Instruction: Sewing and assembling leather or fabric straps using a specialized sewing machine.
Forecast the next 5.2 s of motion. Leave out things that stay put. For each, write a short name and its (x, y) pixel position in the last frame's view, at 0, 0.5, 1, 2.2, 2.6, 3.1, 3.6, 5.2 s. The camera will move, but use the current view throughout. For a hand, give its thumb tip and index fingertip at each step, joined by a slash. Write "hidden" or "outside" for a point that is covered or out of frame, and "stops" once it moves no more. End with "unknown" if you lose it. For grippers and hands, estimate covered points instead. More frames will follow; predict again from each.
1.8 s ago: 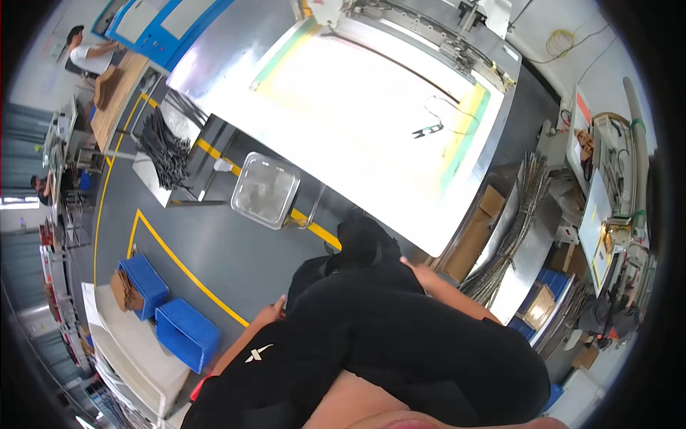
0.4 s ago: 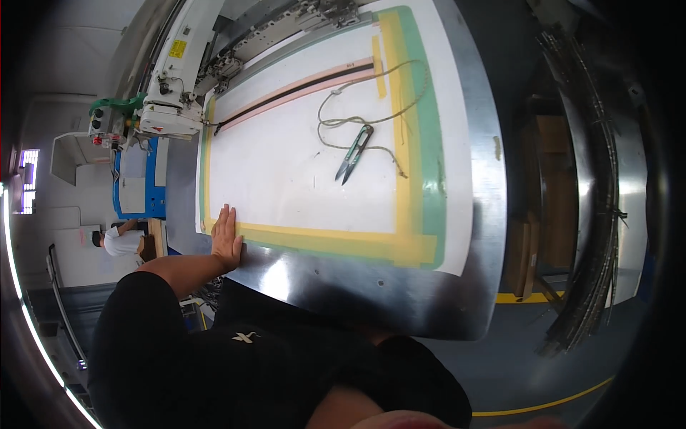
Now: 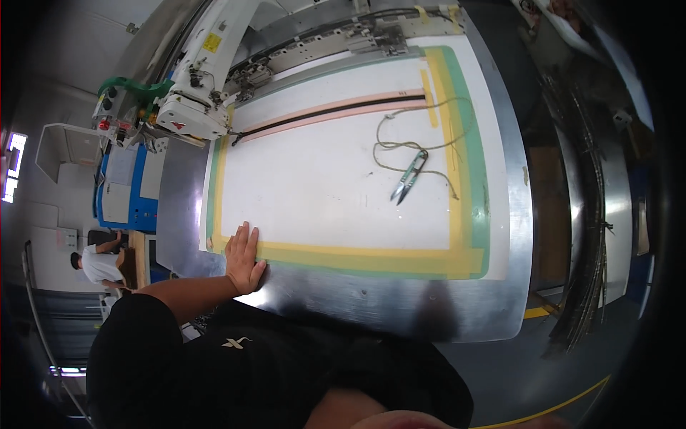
black strap with metal clasp: (327, 112) (327, 112) (327, 112) (315, 119) (315, 119) (312, 120) (316, 116) (316, 114)
left hand: (262, 264)/(253, 230) (268, 279)/(275, 248) (243, 173)/(242, 160) (256, 160)/(253, 137) (239, 158)/(236, 143) (249, 163)/(242, 140) (252, 158)/(246, 134) (253, 156)/(247, 134)
right hand: (387, 279)/(388, 278) (360, 306)/(366, 300) (145, 346)/(168, 323) (271, 161)/(278, 160) (261, 144)/(264, 141) (256, 146)/(254, 140) (258, 142)/(258, 135) (259, 143)/(260, 137)

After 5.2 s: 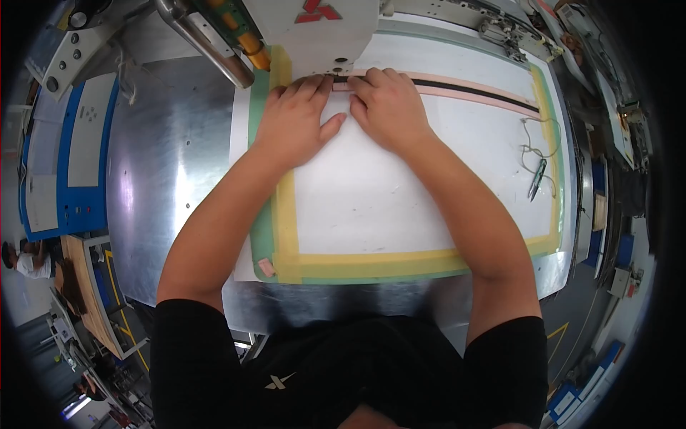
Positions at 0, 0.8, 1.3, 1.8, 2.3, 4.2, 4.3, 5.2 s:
black strap with metal clasp: (434, 85) (431, 83) (431, 84) (430, 84) (430, 84) (418, 81) stops
left hand: (338, 117)/(327, 79) (337, 117)/(326, 80) (337, 116)/(326, 79) (338, 116)/(325, 79) (337, 113)/(326, 78) (360, 112)/(337, 78) (360, 112)/(336, 78) (427, 118)/(398, 72)
right hand: (357, 98)/(357, 90) (357, 97)/(356, 90) (357, 97)/(358, 92) (358, 97)/(356, 90) (360, 94)/(359, 89) (454, 100)/(451, 89) (462, 101)/(459, 90) (478, 103)/(476, 91)

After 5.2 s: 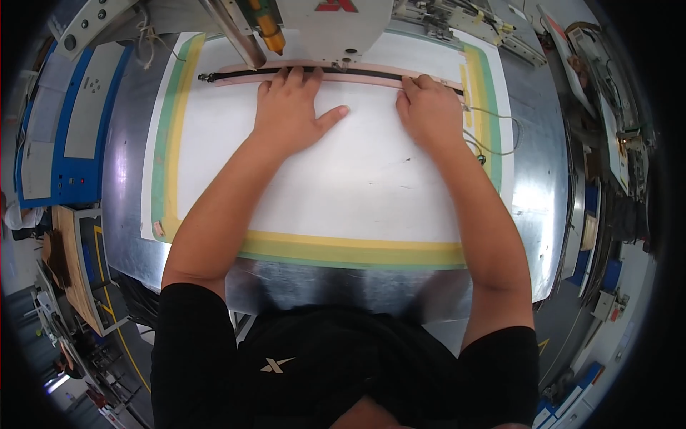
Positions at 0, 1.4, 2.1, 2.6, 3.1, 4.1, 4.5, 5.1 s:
black strap with metal clasp: (338, 71) (320, 62) (317, 59) (308, 59) (299, 65) (269, 180) (270, 202) (500, 297)
green thread snips on a cord: (480, 160) (480, 160) (480, 160) (438, 165) (447, 153) (424, 105) (423, 125) (434, 221)
left hand: (341, 109)/(316, 68) (403, 113)/(379, 64) (428, 120)/(407, 70) (377, 106)/(363, 71) (188, 66)/(171, 68) (159, 272)/(163, 286) (147, 280)/(161, 289) (411, 365)/(402, 345)
right hand: (404, 94)/(406, 83) (440, 98)/(433, 81) (454, 123)/(452, 107) (445, 168)/(445, 159) (453, 158)/(453, 148) (429, 122)/(428, 100) (428, 145)/(424, 124) (569, 218)/(543, 222)

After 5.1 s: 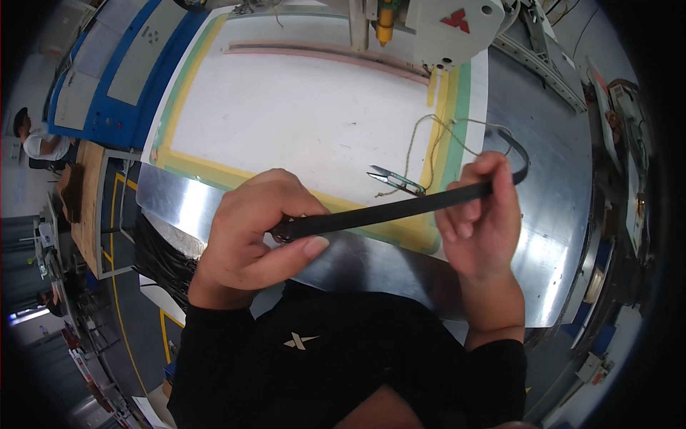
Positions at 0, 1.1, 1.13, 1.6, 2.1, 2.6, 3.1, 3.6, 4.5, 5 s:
black strap with metal clasp: (413, 207) (433, 214) (433, 214) (436, 223) (390, 172) (285, 152) (260, 160) (117, 236) (183, 213) (188, 215)
green thread snips on a cord: (398, 181) (398, 181) (398, 181) (398, 181) (398, 181) (398, 181) (398, 181) (398, 181) (415, 174) (423, 172)
left hand: (321, 248)/(315, 221) (279, 212)/(278, 220) (279, 213)/(277, 221) (272, 216)/(261, 219) (198, 153)/(200, 161) (191, 179)/(176, 175) (246, 181)/(244, 172) (113, 236)/(115, 234) (207, 231)/(203, 224) (194, 274)/(191, 278)
right hand: (506, 164)/(469, 158) (542, 205)/(526, 206) (542, 206)/(526, 206) (553, 226)/(535, 225) (567, 222)/(556, 217) (402, 227)/(401, 218) (413, 206)/(414, 204) (418, 199)/(419, 196) (428, 181)/(428, 169) (434, 182)/(430, 166)

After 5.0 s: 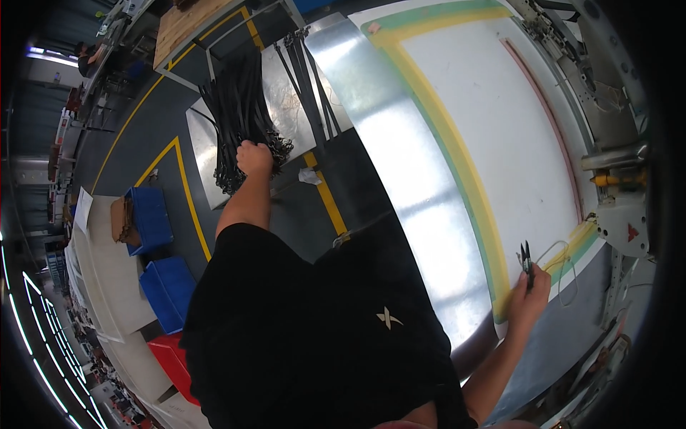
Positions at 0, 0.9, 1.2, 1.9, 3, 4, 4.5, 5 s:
black strap with metal clasp: hidden (257, 70) (534, 205) (566, 294) (583, 281) stops
green thread snips on a cord: (527, 265) (513, 302) (515, 354) stops
left hand: (261, 145)/(253, 146) (236, 70)/(244, 76) (481, 195)/(455, 177) (561, 236)/(556, 231) (564, 202)/(576, 210) (561, 203)/(574, 212) stops
right hand: (526, 277)/(533, 265) (514, 306)/(524, 300) (520, 310)/(557, 289) (559, 322)/(570, 319) (574, 241)/(574, 227) stops

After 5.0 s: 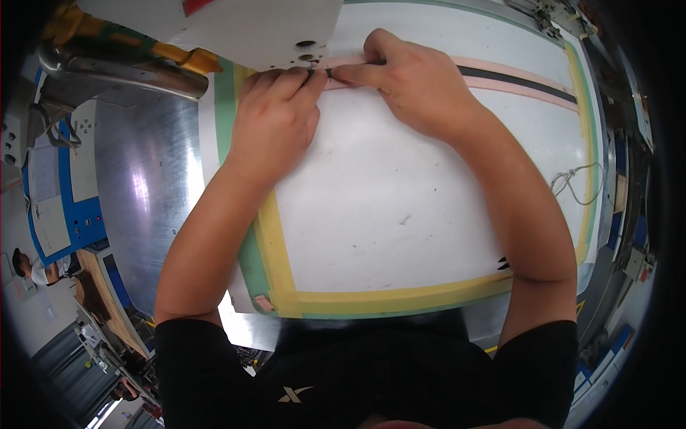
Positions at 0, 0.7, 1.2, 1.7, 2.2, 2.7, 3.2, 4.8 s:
black strap with metal clasp: (463, 71) (487, 76) (445, 67) (455, 67) (462, 69) (454, 70) (456, 70) (462, 68)
green thread snips on a cord: (504, 263) (504, 263) (504, 263) (504, 263) (504, 263) (504, 263) (521, 256) (340, 150)
left hand: (306, 100)/(323, 75) (305, 98)/(322, 73) (297, 96)/(316, 71) (295, 96)/(310, 72) (291, 100)/(307, 74) (320, 99)/(325, 71) (310, 119)/(313, 91) (322, 116)/(302, 78)
right hand: (376, 80)/(345, 77) (343, 72)/(361, 30) (457, 65)/(476, 32) (548, 89)/(568, 75) (569, 102)/(568, 95) (569, 113)/(568, 99) (532, 261)/(541, 247) (360, 87)/(359, 75)

